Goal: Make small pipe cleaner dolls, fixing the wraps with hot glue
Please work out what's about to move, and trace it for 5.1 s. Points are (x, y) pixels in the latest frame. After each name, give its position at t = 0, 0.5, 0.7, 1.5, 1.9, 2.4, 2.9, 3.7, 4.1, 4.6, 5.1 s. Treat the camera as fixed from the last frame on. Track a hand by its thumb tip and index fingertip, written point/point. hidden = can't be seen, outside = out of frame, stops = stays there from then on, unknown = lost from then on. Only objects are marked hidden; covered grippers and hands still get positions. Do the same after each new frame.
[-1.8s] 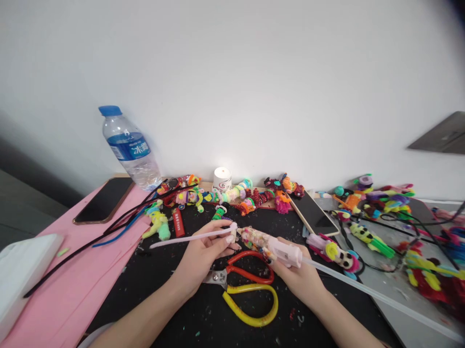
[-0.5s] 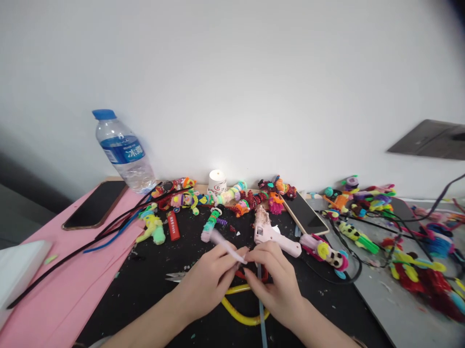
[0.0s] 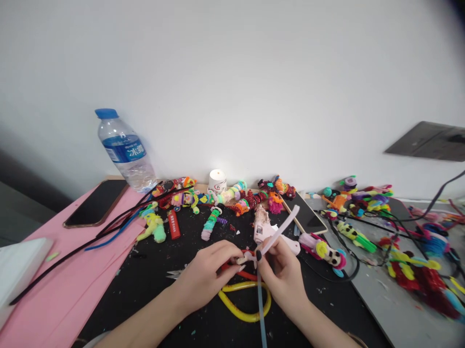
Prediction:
pale pink pipe cleaner with coiled end: (256, 255) (253, 258) (253, 256) (243, 263) (238, 263) (245, 261) (254, 255) (253, 258) (253, 260) (254, 262) (255, 263)
left hand: (240, 266)/(247, 265) (234, 255)/(236, 262) (233, 252)/(232, 260) (229, 244)/(226, 257) (230, 243)/(226, 257) (231, 246)/(226, 260) (237, 259)/(232, 269) (236, 254)/(237, 268) (237, 258)/(239, 270) (237, 262)/(239, 275) (238, 269)/(242, 282)
right hand: (257, 254)/(260, 255) (258, 252)/(260, 255) (257, 257)/(261, 263) (253, 269)/(245, 275) (247, 276)/(237, 278) (253, 268)/(244, 265) (258, 254)/(253, 257) (256, 258)/(253, 264) (254, 259)/(253, 262) (253, 261)/(253, 265) (253, 259)/(256, 269)

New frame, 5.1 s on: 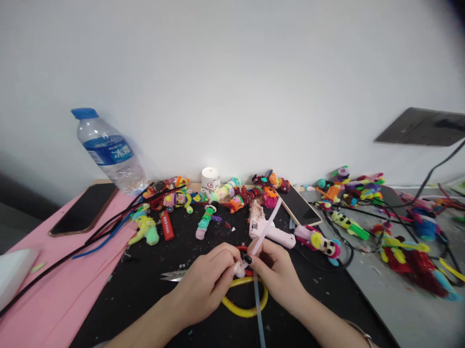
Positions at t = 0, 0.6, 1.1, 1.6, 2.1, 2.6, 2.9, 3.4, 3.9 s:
pale pink hot glue gun: (261, 225) (261, 225) (261, 225) (261, 225) (259, 224) (269, 219) (269, 237) (262, 241) (262, 241)
pale pink pipe cleaner with coiled end: (249, 258) (241, 251) (241, 244) (235, 252) (223, 242) (215, 220) stops
left hand: (233, 266)/(236, 279) (225, 254)/(231, 266) (229, 252)/(240, 252) (237, 252)/(240, 251) (228, 238)/(227, 237) (215, 228)/(218, 225) (213, 231)/(218, 232) (216, 237)/(221, 236) (216, 236)/(221, 237)
right hand: (247, 254)/(251, 265) (249, 254)/(247, 246) (252, 252)/(245, 251) (254, 246)/(244, 244) (272, 237)/(266, 216) (270, 231)/(269, 221) (259, 243)/(260, 243) (254, 248)/(259, 251) (254, 248)/(260, 252)

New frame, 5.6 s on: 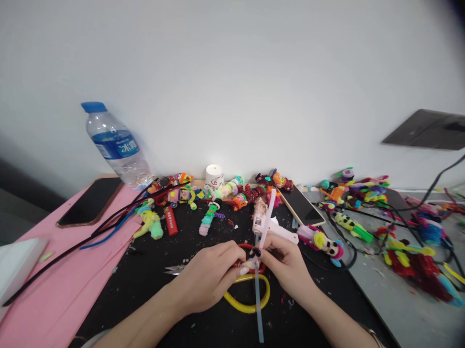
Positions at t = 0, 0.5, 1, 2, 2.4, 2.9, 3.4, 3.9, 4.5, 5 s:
pale pink pipe cleaner with coiled end: (256, 257) (255, 259) (251, 253) (249, 252) (247, 254) (245, 258) (243, 261) (245, 255) (247, 249) (245, 249)
left hand: (240, 267)/(243, 269) (240, 266)/(239, 276) (236, 255)/(236, 266) (232, 249)/(228, 265) (231, 249)/(226, 266) (230, 247)/(222, 264) (228, 246)/(220, 264) (229, 245)/(226, 259) (232, 247)/(236, 242) (228, 244)/(233, 245)
right hand: (256, 249)/(258, 258) (255, 249)/(259, 258) (259, 245)/(258, 255) (257, 253)/(253, 257) (256, 257)/(250, 258) (254, 263)/(244, 263) (251, 266)/(241, 268) (256, 264)/(246, 261) (257, 257)/(252, 259) (257, 257)/(250, 260)

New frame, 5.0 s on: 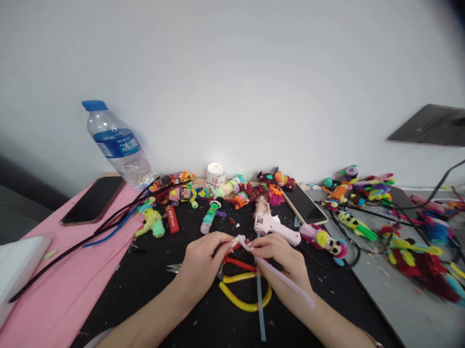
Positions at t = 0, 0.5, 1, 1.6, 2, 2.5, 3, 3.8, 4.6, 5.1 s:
pale pink hot glue gun: (267, 222) (267, 222) (267, 222) (267, 222) (267, 222) (265, 221) (279, 217) (267, 240) stops
pale pink pipe cleaner with coiled end: (247, 247) (249, 246) (249, 248) (253, 250) (256, 255) (232, 226) (226, 220) (229, 222) (227, 219) (226, 219)
left hand: (230, 242)/(234, 244) (232, 244)/(236, 246) (238, 252)/(240, 260) (242, 260)/(244, 267) (245, 272)/(247, 283) (230, 238)/(227, 242) (224, 231)/(222, 235) (224, 234)/(225, 241) (222, 233)/(227, 235) (223, 231)/(226, 235)
right hand: (259, 255)/(252, 259) (262, 253)/(255, 257) (259, 253)/(257, 260) (263, 248)/(261, 256) (258, 245)/(260, 250) (278, 230)/(277, 208) (277, 228)/(277, 217) (258, 247)/(270, 254) stops

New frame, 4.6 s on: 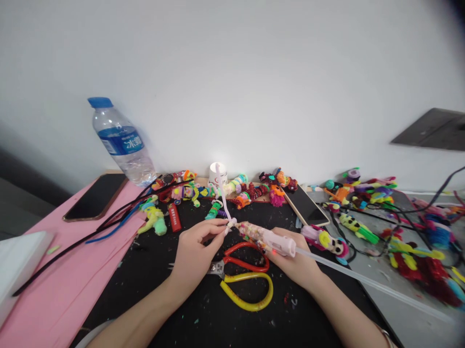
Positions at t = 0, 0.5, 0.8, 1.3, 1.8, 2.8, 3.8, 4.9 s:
pale pink hot glue gun: (270, 239) (268, 240) (274, 235) (263, 224) stops
pale pink pipe cleaner with coiled end: (230, 218) (229, 218) (227, 216) (236, 223) (258, 252) (253, 252) (249, 253) (244, 252)
left hand: (225, 232)/(229, 235) (225, 231)/(228, 235) (223, 227)/(225, 232) (229, 236)/(233, 241) (242, 254)/(249, 257) (239, 250)/(232, 262) (236, 243)/(225, 259) (237, 234)/(229, 253)
right hand: (261, 244)/(271, 253) (260, 247)/(269, 255) (265, 239)/(269, 244) (279, 234)/(275, 212) (263, 249)/(260, 253) (262, 251)/(256, 252) (257, 261)/(251, 266) (251, 266)/(242, 265)

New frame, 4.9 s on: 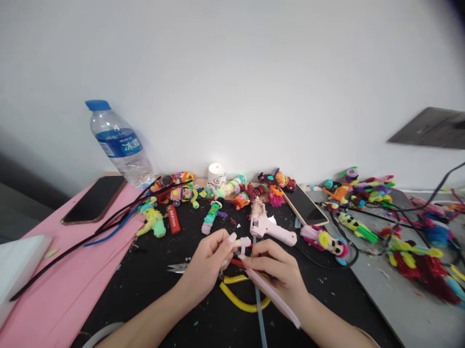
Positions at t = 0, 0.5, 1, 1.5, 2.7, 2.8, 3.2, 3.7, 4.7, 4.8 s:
pale pink pipe cleaner with coiled end: (243, 252) (246, 247) (254, 248) (254, 249) (254, 251) (254, 251) (254, 249) (252, 251) (240, 231) (241, 231)
left hand: (236, 235)/(228, 254) (237, 234)/(230, 252) (249, 248)/(246, 265) (250, 250)/(246, 268) (250, 253)/(242, 272) (248, 251)/(241, 271) (250, 256)/(249, 265) (238, 251)/(245, 254) (236, 239)/(232, 241) (236, 237)/(235, 236)
right hand: (250, 267)/(240, 266) (253, 267)/(247, 259) (260, 257)/(255, 256) (257, 255)/(258, 268) (256, 258)/(261, 271) (256, 257)/(259, 269) (256, 255)/(264, 270) (255, 262)/(259, 261) (275, 237)/(272, 217) (275, 235)/(273, 216)

